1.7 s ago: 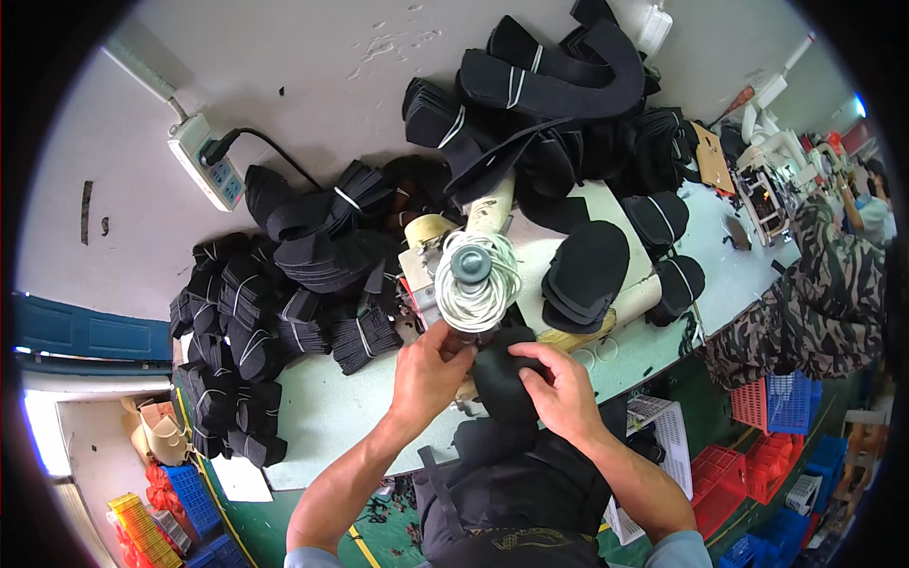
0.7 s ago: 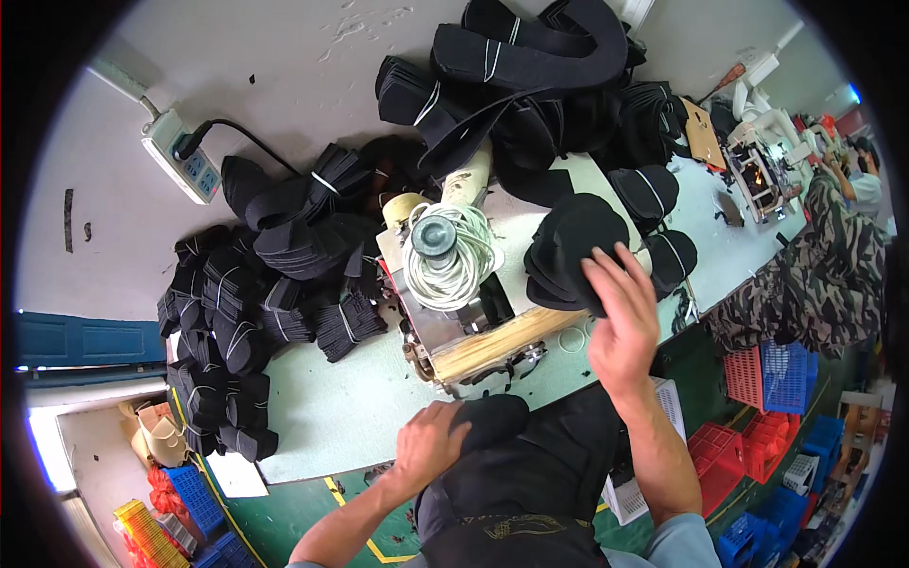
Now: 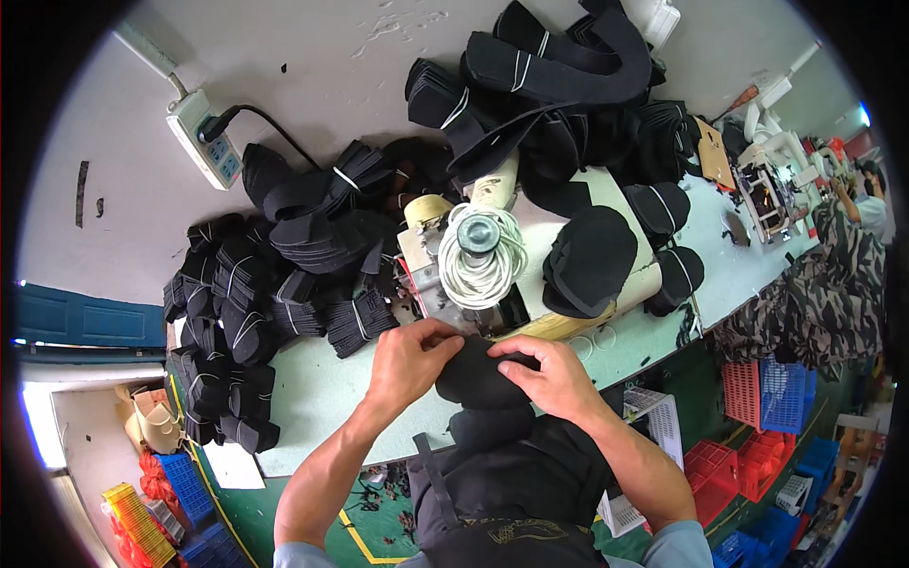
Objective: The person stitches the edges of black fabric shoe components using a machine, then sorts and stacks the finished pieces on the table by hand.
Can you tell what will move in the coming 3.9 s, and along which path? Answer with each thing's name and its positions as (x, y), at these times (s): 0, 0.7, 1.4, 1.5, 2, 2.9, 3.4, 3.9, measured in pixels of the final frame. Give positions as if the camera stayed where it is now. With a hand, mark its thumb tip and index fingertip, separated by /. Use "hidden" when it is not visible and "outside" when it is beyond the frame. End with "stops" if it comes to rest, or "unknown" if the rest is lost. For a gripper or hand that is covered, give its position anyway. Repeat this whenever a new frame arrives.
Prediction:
black fabric shoe piece: (483, 375) (494, 384) (462, 384) (452, 383) (605, 250) (596, 250) stops
black fabric shoe piece: (491, 427) (491, 427) (491, 427) (491, 427) (496, 420) (481, 371) (511, 383) (514, 363)
left hand: (457, 341)/(454, 334) (467, 360)/(462, 343) (461, 352)/(452, 347) (456, 339)/(446, 335) (473, 425)/(466, 409) (457, 333)/(451, 325) (470, 363)/(465, 349) (464, 341)/(459, 334)
right hand: (505, 368)/(495, 354) (512, 382)/(500, 365) (485, 394)/(481, 362) (479, 386)/(472, 359) (624, 305)/(622, 269) (503, 357)/(495, 344) (533, 381)/(518, 360) (529, 362)/(520, 339)

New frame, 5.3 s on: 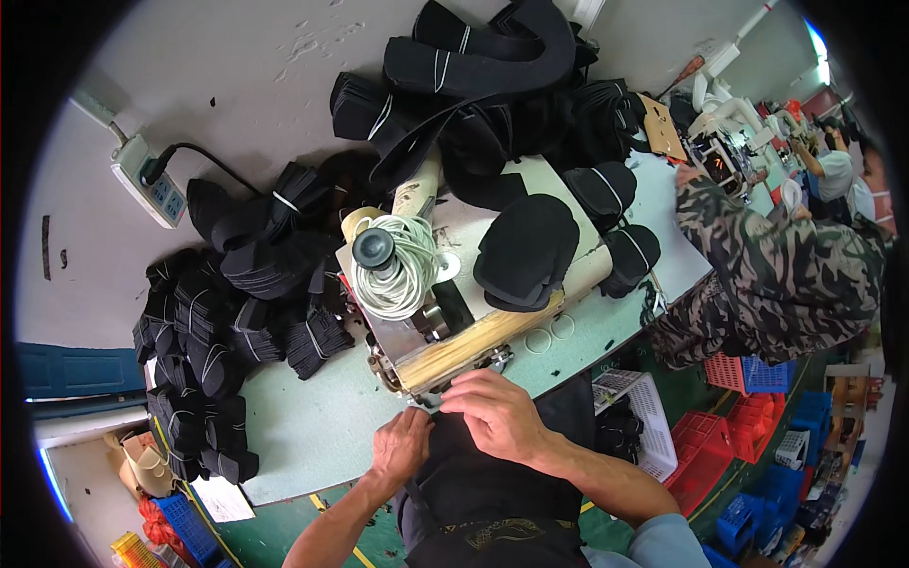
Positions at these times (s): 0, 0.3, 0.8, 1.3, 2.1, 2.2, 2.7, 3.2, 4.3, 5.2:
black fabric shoe piece: (452, 433) (433, 422) (414, 382) (445, 393) (402, 393) (405, 387) (526, 243) stops
black fabric shoe piece: hidden hidden (436, 437) (436, 437) (436, 437) (436, 437) (459, 424) (437, 417) (439, 379) (478, 303)
left hand: (431, 426)/(423, 423) (424, 404)/(423, 388) (406, 337)/(400, 334) (417, 373)/(414, 363) (403, 348)/(399, 348) (408, 338)/(400, 335) (435, 439)/(424, 420) (416, 390)/(418, 380) (411, 341)/(405, 331) (405, 385)/(400, 379)
right hand: (465, 408)/(452, 405) (461, 416)/(448, 410) (448, 357)/(440, 343) (475, 392)/(455, 373) (434, 394)/(424, 366) (443, 381)/(435, 354) (547, 328)/(528, 311) (458, 403)/(445, 398) (464, 361)/(452, 346) (500, 331)/(517, 279)

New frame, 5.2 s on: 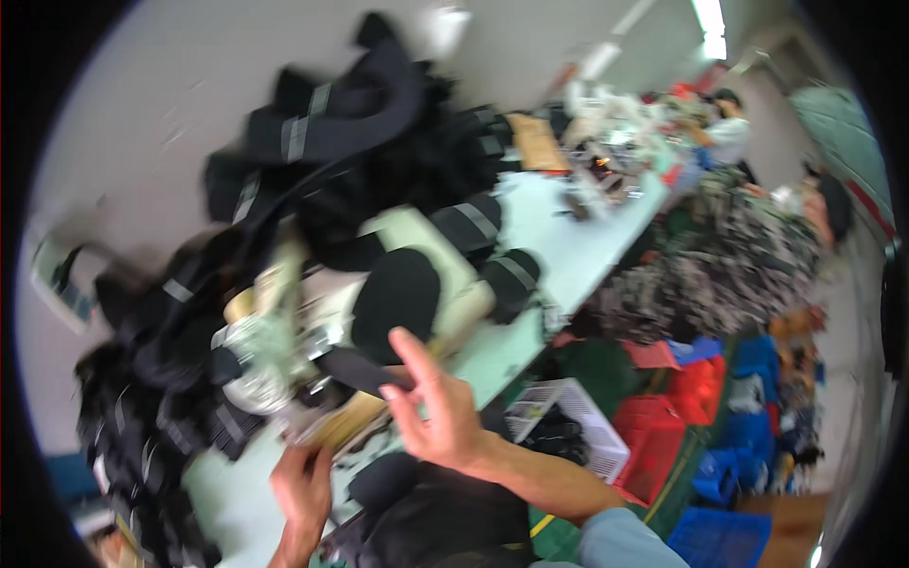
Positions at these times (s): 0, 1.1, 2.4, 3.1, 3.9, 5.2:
black fabric shoe piece: (364, 372) (412, 292) (412, 292) (412, 292) hidden hidden
black fabric shoe piece: (384, 479) (360, 458) (377, 423) (372, 383) (418, 293) (418, 293)
black fabric shoe piece: hidden hidden (378, 482) (378, 482) (373, 492) (363, 433)
left hand: (331, 448)/(327, 443) (324, 443)/(319, 434) (333, 416)/(330, 410) (347, 437)/(340, 436) (360, 480)/(356, 465) (328, 411)/(322, 402)
right hand: (396, 389)/(399, 341) (366, 454)/(350, 443) (387, 420)/(371, 401) (405, 387)/(407, 341) (388, 479)/(373, 480) (380, 417)/(366, 404)

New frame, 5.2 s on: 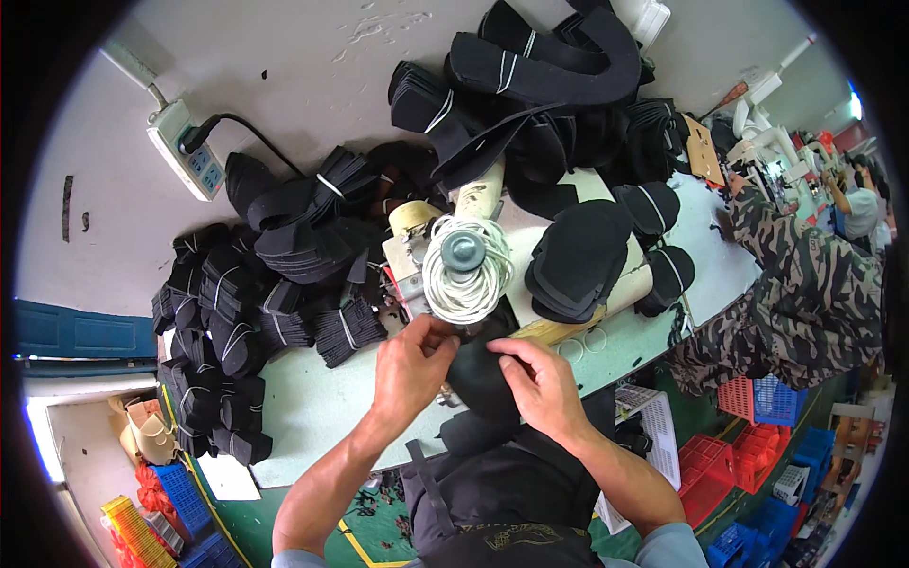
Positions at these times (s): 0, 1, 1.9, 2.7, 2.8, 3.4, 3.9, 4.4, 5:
black fabric shoe piece: (484, 375) (435, 387) (580, 250) (580, 250) (580, 250) (580, 250) (580, 250) hidden hidden
black fabric shoe piece: (473, 433) (473, 433) (461, 449) (492, 352) (507, 365) (500, 370) (438, 390) (585, 252) (585, 252)
black fabric shoe piece: hidden hidden hidden (474, 429) (474, 429) (474, 429) (474, 429) (488, 423) (480, 392)
left hand: (450, 343)/(444, 333) (442, 343)/(435, 337) (445, 435)/(442, 425) (459, 338)/(450, 332) (458, 353)/(449, 342) (455, 343)/(450, 337) (447, 341)/(438, 337) (457, 436)/(447, 418) (447, 368)/(447, 359)
right hand: (505, 364)/(494, 347) (466, 397)/(458, 370) (480, 427)/(468, 423) (524, 347)/(512, 331) (533, 361)/(518, 342) (517, 367)/(508, 346) (472, 387)/(465, 362) (600, 331)/(588, 304) (497, 391)/(483, 377)

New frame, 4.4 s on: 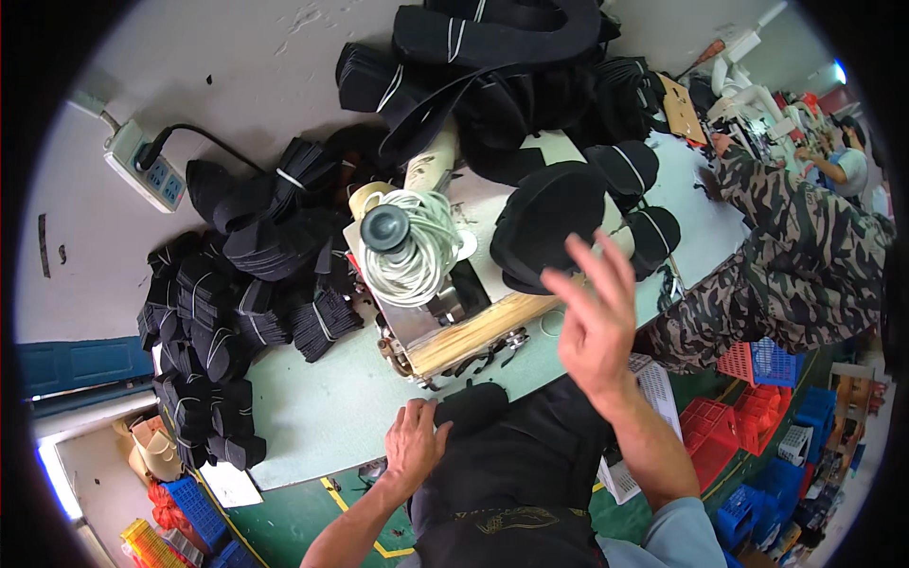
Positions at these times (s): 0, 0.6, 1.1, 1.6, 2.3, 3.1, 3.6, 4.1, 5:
black fabric shoe piece: (470, 408) (448, 380) (460, 343) (441, 379) (444, 381) (421, 386) (449, 358) (544, 219) hidden
stack of black fabric shoe pieces: (548, 229) (548, 229) (548, 229) (548, 229) (548, 229) (548, 229) (548, 229) (548, 229) (502, 489)
left hand: (444, 422)/(432, 405) (421, 356)/(421, 346) (429, 330)/(422, 317) (415, 343)/(410, 335) (430, 357)/(423, 350) (412, 356)/(405, 351) (427, 322)/(421, 321) (511, 298)/(481, 258) (499, 487)/(483, 442)
right hand: (574, 305)/(556, 279) (473, 376)/(457, 362) (494, 328)/(485, 315) (464, 369)/(452, 349) (460, 389)/(456, 358) (448, 401)/(440, 373) (465, 353)/(462, 321) (591, 274)/(589, 239) (496, 461)/(482, 442)

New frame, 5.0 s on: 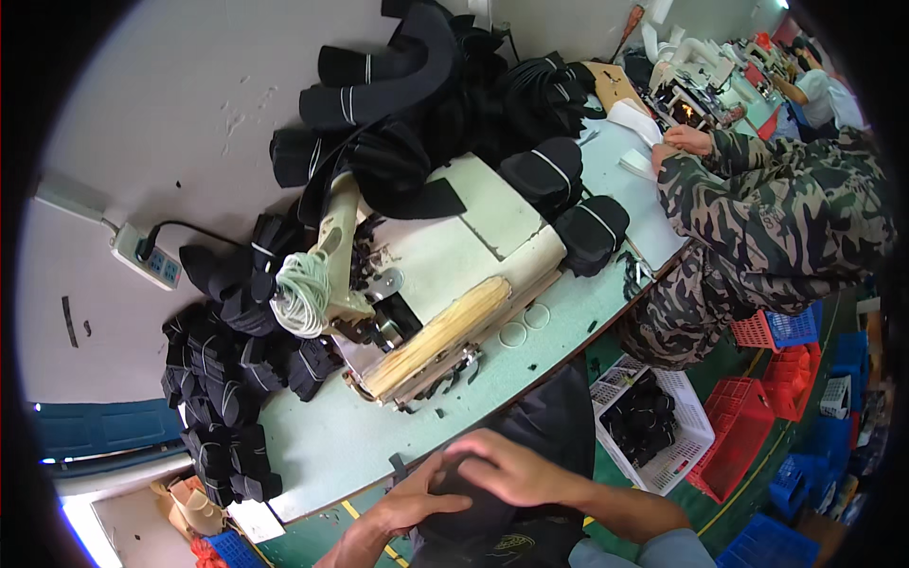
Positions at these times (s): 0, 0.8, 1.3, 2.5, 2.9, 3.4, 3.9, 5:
stack of black fabric shoe pieces: (466, 497) (457, 494) (477, 469) (619, 274) (625, 220) (593, 227) stops
white rubber band: (535, 315) (538, 318) hidden (622, 256) (625, 206) (597, 217) stops
banded bundle of black fabric pieces: (239, 405) (239, 405) (239, 405) (239, 405) (239, 405) (245, 403) (248, 408) (368, 469)
left hand: (474, 497)/(464, 456) (461, 500)/(455, 461) (475, 480)/(475, 421) (494, 441)/(485, 400) (328, 439)/(328, 427) (236, 388)/(244, 389) (234, 390)/(244, 392) (340, 477)/(362, 464)
right hand: (461, 471)/(451, 455) (526, 327)/(532, 321) (495, 449)/(483, 416) (638, 265)/(635, 253) (638, 218)/(647, 222) outside outside (405, 497)/(399, 482)

